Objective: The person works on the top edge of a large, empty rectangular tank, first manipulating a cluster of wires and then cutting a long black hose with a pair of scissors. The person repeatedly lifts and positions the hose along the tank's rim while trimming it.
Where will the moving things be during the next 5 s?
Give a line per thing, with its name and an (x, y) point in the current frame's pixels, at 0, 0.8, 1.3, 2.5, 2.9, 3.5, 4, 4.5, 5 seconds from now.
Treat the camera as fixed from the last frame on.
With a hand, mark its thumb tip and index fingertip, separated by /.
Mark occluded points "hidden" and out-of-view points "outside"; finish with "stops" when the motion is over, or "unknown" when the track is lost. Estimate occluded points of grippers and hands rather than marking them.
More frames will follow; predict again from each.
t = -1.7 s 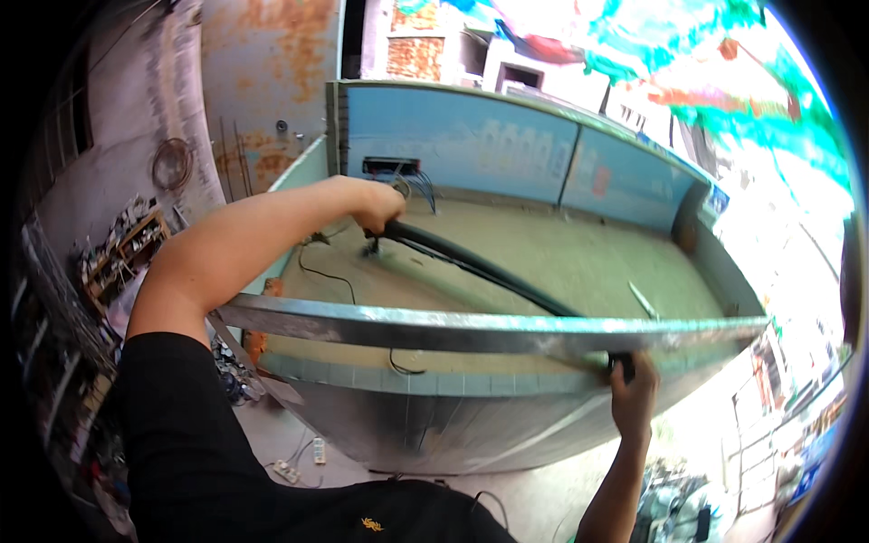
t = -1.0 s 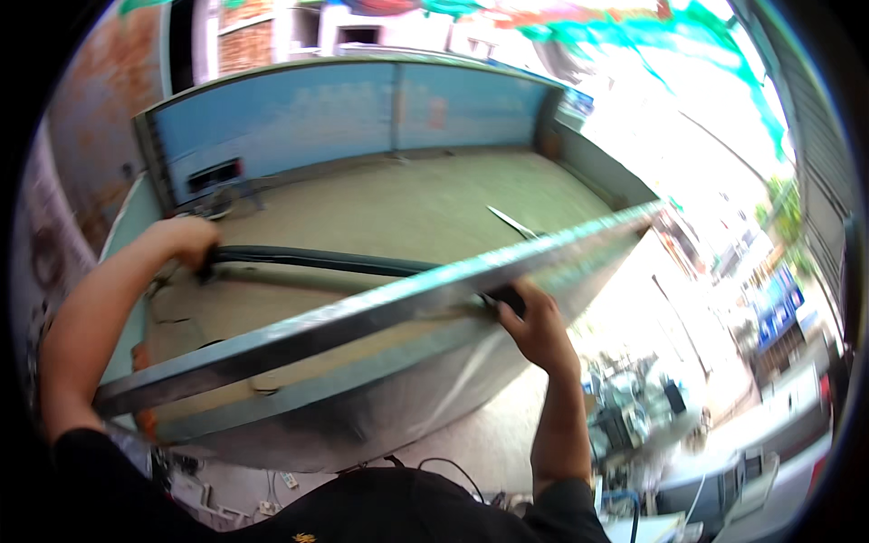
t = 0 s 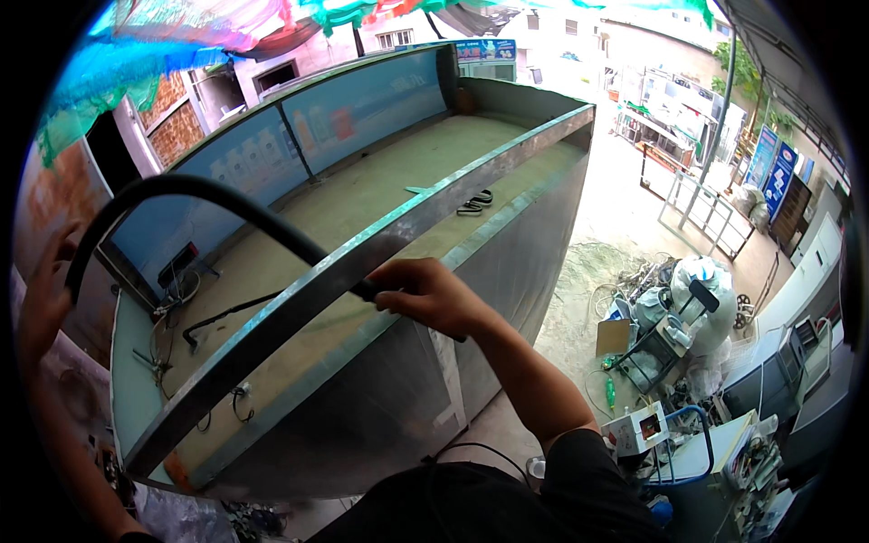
long black foam hose: (190, 187) (263, 263) hidden (191, 542) (205, 541) (208, 540) (212, 537) outside (205, 499)
large metal scissors: (448, 200) (448, 200) (478, 189) outside outside outside outside (333, 427) (431, 189)
left hand: (70, 277)/(72, 228) (242, 265)/(236, 268) unknown
right hand: (379, 300)/(369, 281) (438, 230)/(444, 227) (479, 203)/(487, 190) outside outside outside outside (374, 439)/(379, 414) (453, 219)/(467, 207)

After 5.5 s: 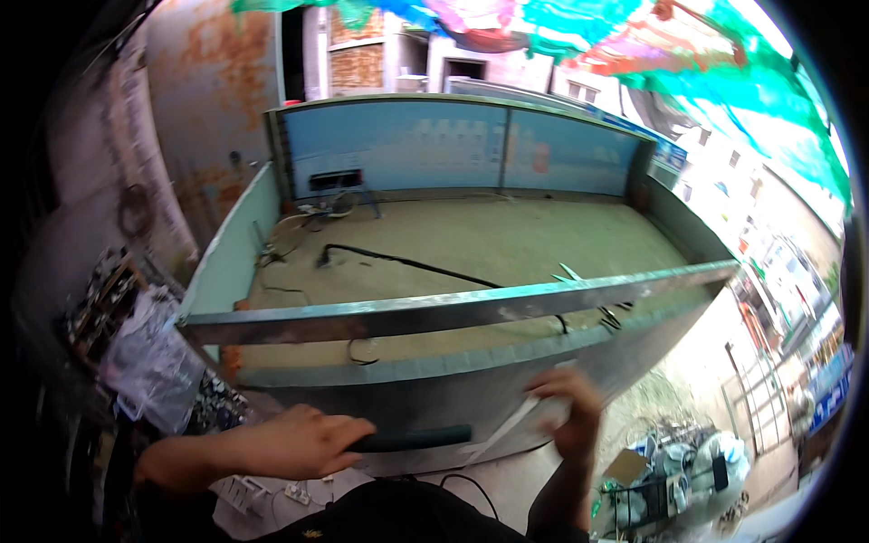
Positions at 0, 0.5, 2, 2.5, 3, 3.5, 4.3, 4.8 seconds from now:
long black foam hose: (367, 443) (390, 382) (425, 270) (420, 270) (430, 276) (430, 277) (426, 277) (446, 284)
left hand: (360, 465)/(368, 431) (229, 396)/(236, 360) (353, 249)/(363, 247) (347, 249)/(361, 254) (354, 275)/(358, 261) (360, 285)/(358, 271) (347, 262)/(369, 252) (352, 277)/(367, 261)
right hand: (517, 412)/(525, 381) (641, 362)/(646, 346) (420, 264)/(414, 265) (427, 263)/(415, 266) (426, 264)/(414, 267) (416, 267)/(408, 264) (405, 261)/(411, 272) (420, 268)/(419, 271)

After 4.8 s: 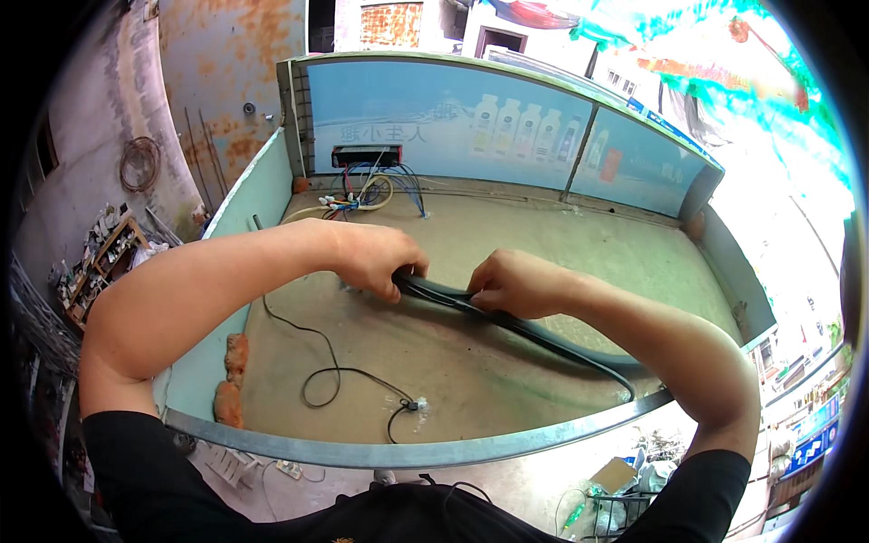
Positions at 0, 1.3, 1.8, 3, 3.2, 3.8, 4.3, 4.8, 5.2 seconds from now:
long black foam hose: (513, 324) (727, 120) (645, 265) (606, 324) (603, 321) (609, 373) (598, 367) (600, 370) (552, 327)
left hand: (393, 302)/(414, 278) (753, 194)/(762, 115) (636, 280)/(653, 261) (607, 356)/(604, 345) (603, 350)/(603, 339) (575, 357)/(579, 344) (574, 361)/(574, 344) (556, 352)/(558, 334) (527, 322)/(532, 304)
right hand: (483, 300)/(478, 298) (823, 168)/(804, 134) (698, 328)/(702, 309) (630, 384)/(621, 368) (632, 374)/(623, 364) (624, 398)/(625, 370) (618, 392)/(619, 366) (615, 390)/(616, 366) (603, 374)/(606, 356)

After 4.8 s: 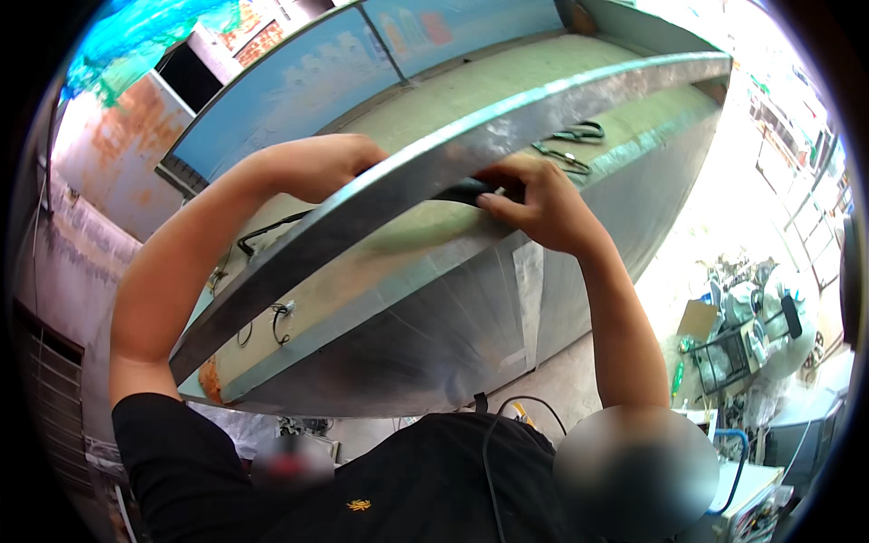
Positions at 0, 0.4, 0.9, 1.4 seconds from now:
long black foam hose: (455, 191) (376, 185) (390, 189) (391, 188)
left hand: (378, 202)/(390, 187) (350, 195)/(359, 180) (358, 198)/(365, 190) (351, 199)/(371, 189)
right hand: (483, 202)/(482, 178) (451, 193)/(460, 176) (472, 210)/(462, 181) (472, 205)/(468, 181)

